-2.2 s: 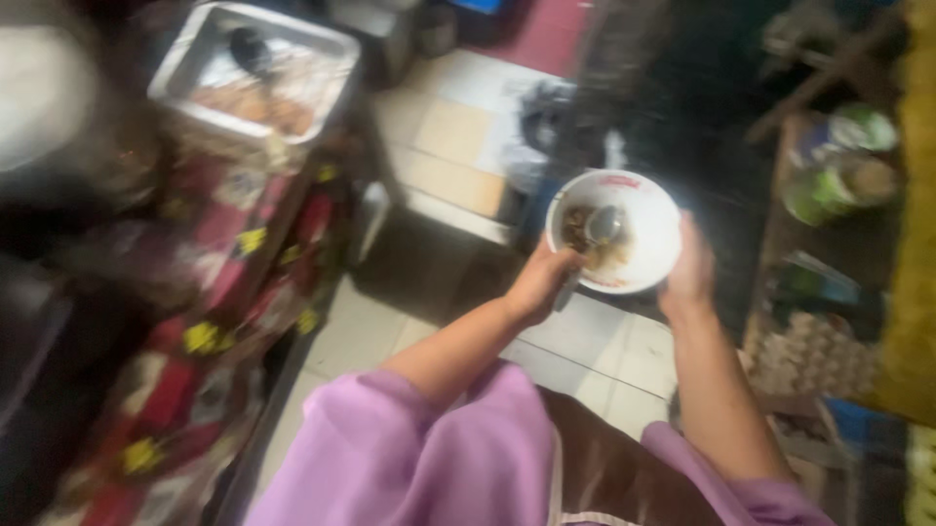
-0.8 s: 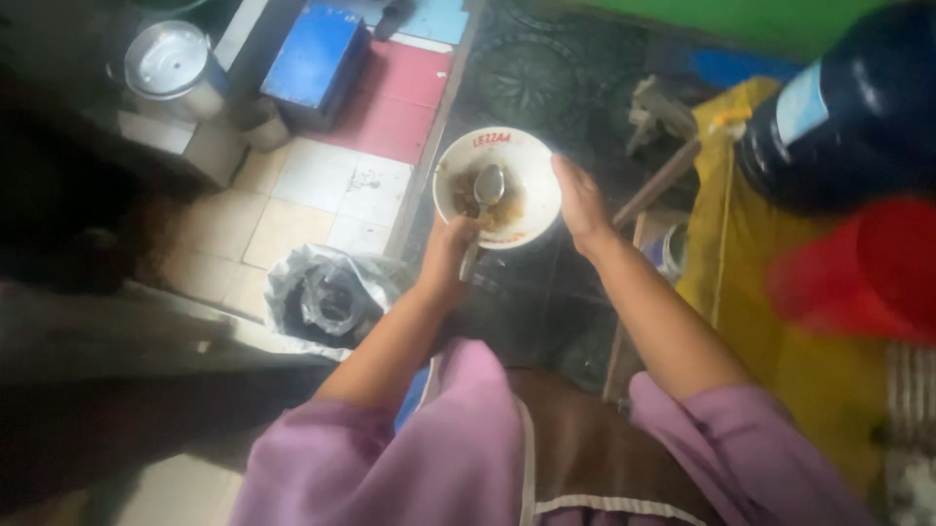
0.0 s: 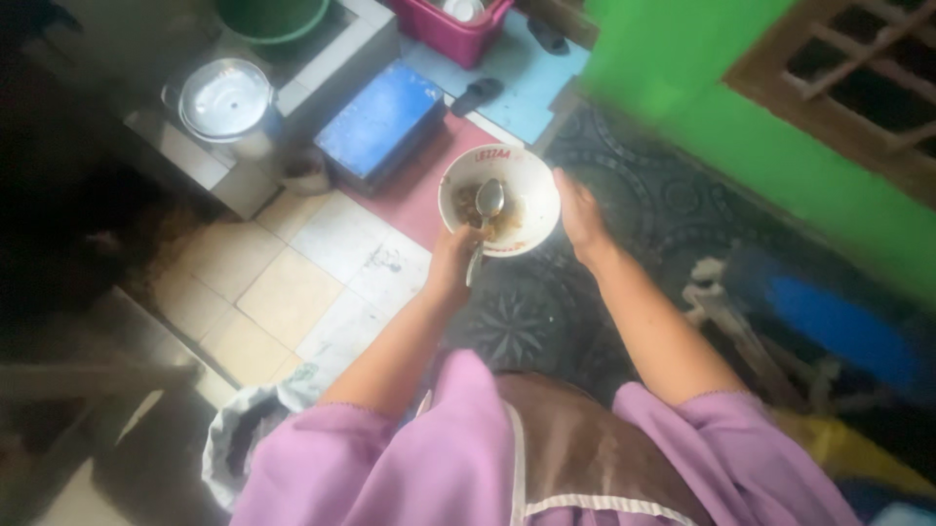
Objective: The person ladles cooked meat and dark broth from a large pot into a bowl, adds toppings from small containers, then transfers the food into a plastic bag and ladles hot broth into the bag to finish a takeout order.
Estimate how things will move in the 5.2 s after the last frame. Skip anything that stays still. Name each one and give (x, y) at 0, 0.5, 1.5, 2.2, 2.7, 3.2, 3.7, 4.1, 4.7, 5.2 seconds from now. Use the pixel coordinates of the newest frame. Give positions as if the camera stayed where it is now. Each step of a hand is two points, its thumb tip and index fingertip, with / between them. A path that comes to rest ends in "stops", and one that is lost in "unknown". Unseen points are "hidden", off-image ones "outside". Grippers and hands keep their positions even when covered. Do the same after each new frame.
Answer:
white bowl with red lettering: (499, 200) (461, 31) outside outside outside outside outside (204, 0) (145, 236) outside
metal spoon: (484, 224) (454, 60) outside outside outside outside outside (230, 22) (182, 245) (37, 363)
left hand: (478, 234)/(483, 218) (452, 63)/(441, 45) outside outside outside outside outside (234, 13)/(203, 24) (194, 237)/(149, 277) (50, 354)/(25, 377)
right hand: (562, 176)/(549, 176) (552, 0)/(529, 22) outside outside outside outside outside outside (72, 151)/(72, 165) outside

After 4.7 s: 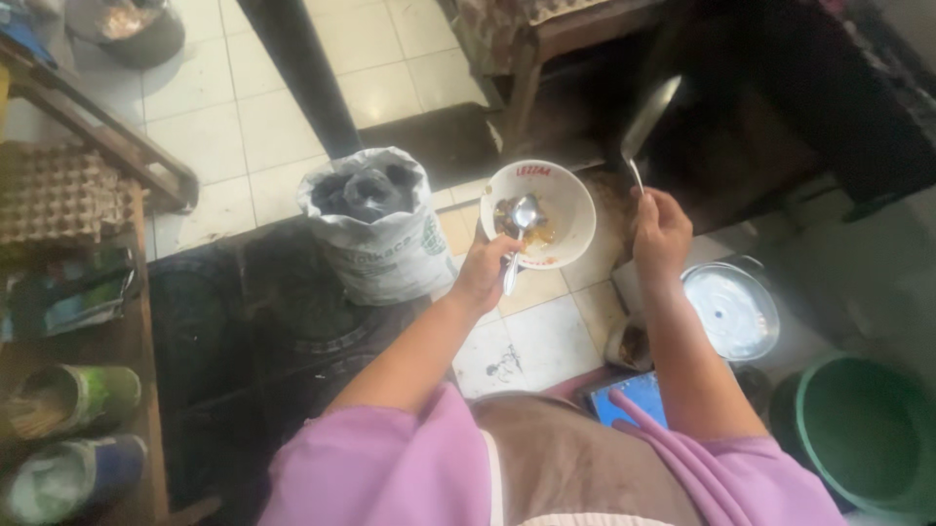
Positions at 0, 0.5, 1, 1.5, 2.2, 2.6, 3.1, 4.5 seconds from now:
white bowl with red lettering: (538, 213) (509, 94) outside outside outside outside outside outside
metal spoon: (519, 235) (493, 117) outside outside outside outside outside outside
perforated metal skimmer ladle: (643, 131) outside outside outside outside outside outside outside
left hand: (516, 246)/(507, 202) (492, 125)/(491, 109) outside outside outside outside outside outside
right hand: (644, 198)/(636, 193) (587, 58)/(584, 51) outside outside outside outside outside outside

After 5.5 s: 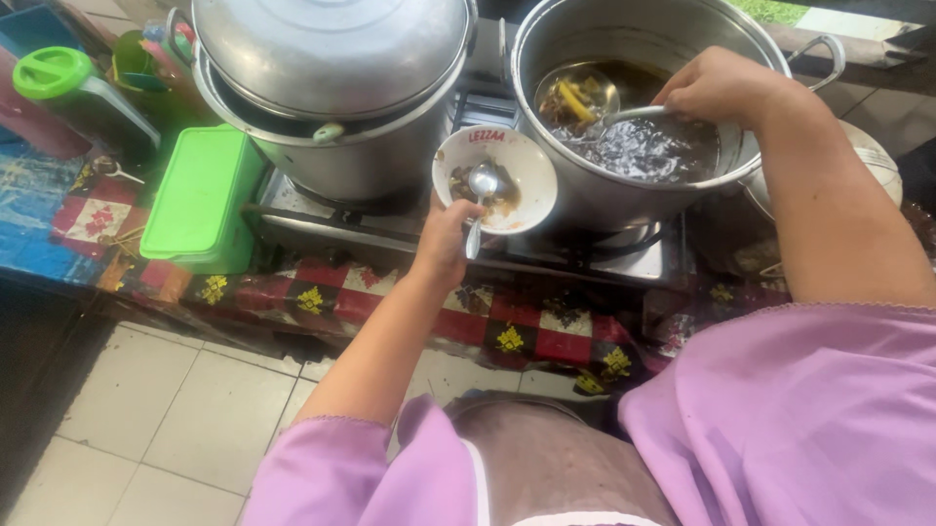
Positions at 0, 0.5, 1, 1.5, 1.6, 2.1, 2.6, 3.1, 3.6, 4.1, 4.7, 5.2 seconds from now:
white bowl with red lettering: (494, 178) (492, 177) (490, 175) (492, 174) (495, 177) (499, 189) (504, 195) (506, 197) (508, 201) (517, 202) (520, 197) (521, 205)
metal spoon: (478, 205) (476, 204) (475, 202) (478, 205) (479, 209) (490, 223) (496, 229) (498, 230) (499, 232) (510, 233) (513, 234) (515, 242)
perforated metal skimmer ladle: (588, 107) (600, 108) (597, 84) (559, 69) (606, 42) (594, 84) (585, 116) (577, 141) (585, 119) (597, 120) (595, 74) (657, 82)
left hand: (476, 210)/(464, 173) (473, 205)/(463, 170) (470, 205)/(462, 172) (474, 206)/(464, 174) (476, 207)/(466, 174) (487, 222)/(481, 197) (492, 230)/(479, 201) (498, 230)/(475, 199) (497, 234)/(485, 204) (507, 238)/(483, 201) (510, 232)/(497, 203) (510, 239)/(491, 205)
right hand: (680, 105)/(658, 106) (682, 132)/(660, 128) (684, 105)/(671, 97) (638, 120)/(631, 99) (687, 80)/(695, 74) (715, 112)/(711, 113) (678, 150)/(661, 150) (646, 135)/(625, 134) (675, 112)/(653, 107) (686, 118)/(664, 114) (684, 108)/(677, 98) (690, 82)/(685, 82)

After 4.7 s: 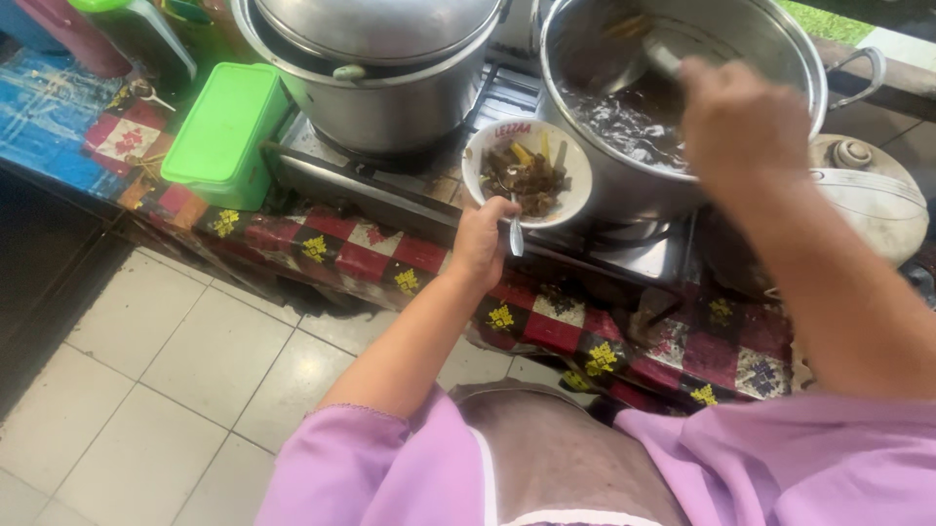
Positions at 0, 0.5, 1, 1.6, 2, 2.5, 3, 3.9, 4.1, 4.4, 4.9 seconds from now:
perforated metal skimmer ladle: (617, 53) (689, 82) (657, 104) (617, 132) (622, 101) (629, 104) (581, 116) (622, 152) (628, 157) (636, 164) (617, 130)
right hand: (701, 99)/(697, 88) (723, 85)/(718, 85) (693, 119)/(676, 112) (670, 124)/(650, 124) (718, 105)/(693, 100) (728, 112)/(702, 104) (685, 139)/(676, 123) (753, 136)/(751, 133) (726, 147)/(707, 144) (667, 155)/(652, 154) (702, 124)/(681, 122)

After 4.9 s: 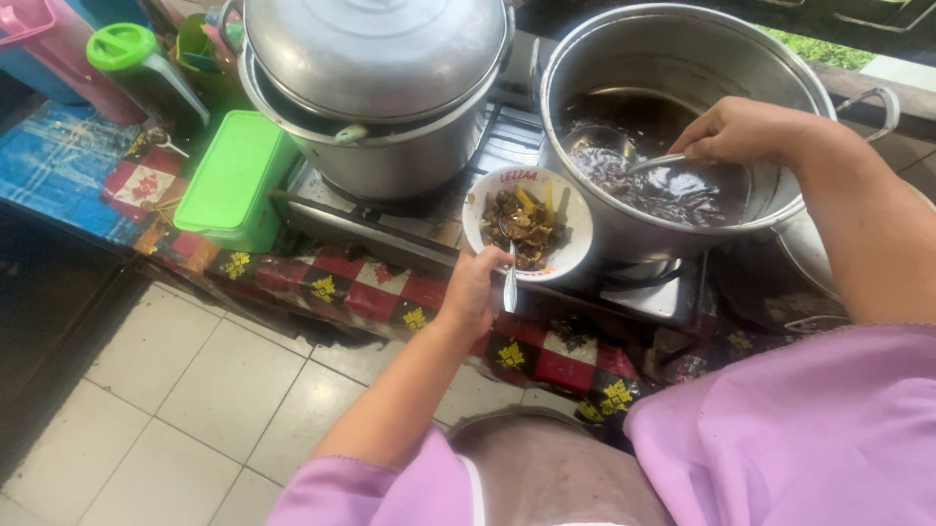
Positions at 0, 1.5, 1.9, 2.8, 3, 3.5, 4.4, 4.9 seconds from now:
white bowl with red lettering: (526, 222) (536, 226) (531, 225) (527, 221) (525, 220) (538, 227) (548, 229) (551, 251)
metal spoon: (512, 256) (523, 261) (518, 261) (515, 257) (514, 255) (526, 260) (532, 270) (526, 287)
perforated metal skimmer ladle: (611, 161) (688, 79) (666, 110) (624, 170) (611, 167) (637, 157) (557, 198) (718, 152)
left hand: (505, 256)/(497, 216) (518, 257)/(509, 220) (512, 258)/(497, 218) (508, 258)/(495, 218) (508, 252)/(502, 221) (519, 261)/(506, 222) (524, 258)/(518, 220) (519, 283)/(525, 243)
right hand: (696, 154)/(676, 152) (757, 93)/(757, 95) (719, 111)/(714, 113) (667, 157)/(649, 157) (687, 156)/(668, 153) (734, 150)/(716, 145) (669, 232)/(653, 198) (815, 209)/(805, 190)

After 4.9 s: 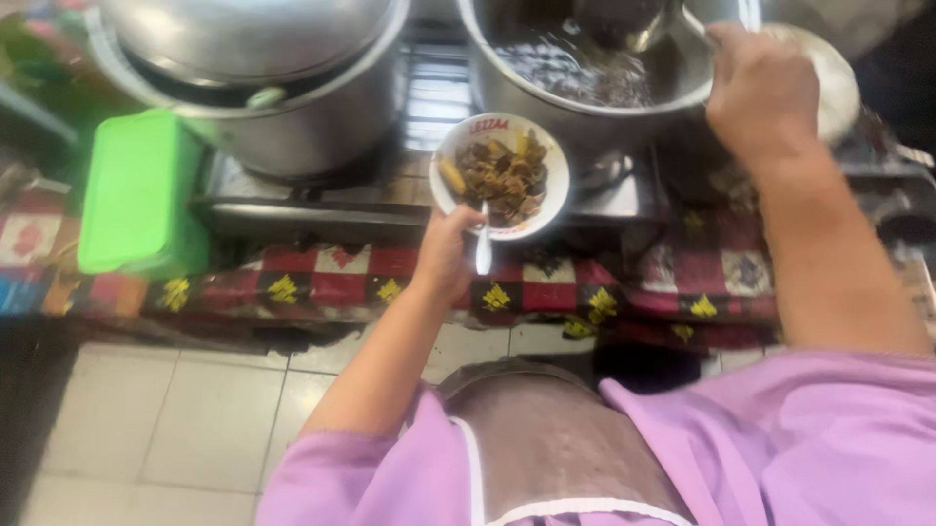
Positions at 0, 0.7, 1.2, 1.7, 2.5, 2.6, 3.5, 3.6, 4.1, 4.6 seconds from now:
white bowl with red lettering: (499, 175) (677, 238) (695, 258) (603, 257) (119, 434) (64, 442) outside outside outside outside
metal spoon: (484, 219) (644, 268) (666, 288) (583, 299) (119, 495) (62, 503) outside outside outside outside
perforated metal skimmer ladle: (638, 20) (822, 201) (860, 203) (874, 212) hidden hidden hidden hidden hidden hidden
left hand: (477, 216)/(469, 176) (643, 269)/(644, 232) (666, 287)/(659, 248) (581, 298)/(571, 253) (42, 514)/(57, 469) outside/(4, 477) outside outside outside outside
right hand: (731, 64)/(719, 47) (812, 271)/(806, 256) (816, 241)/(822, 228) (686, 233)/(651, 233) (151, 362)/(146, 376) (91, 366)/(95, 379) outside outside outside outside

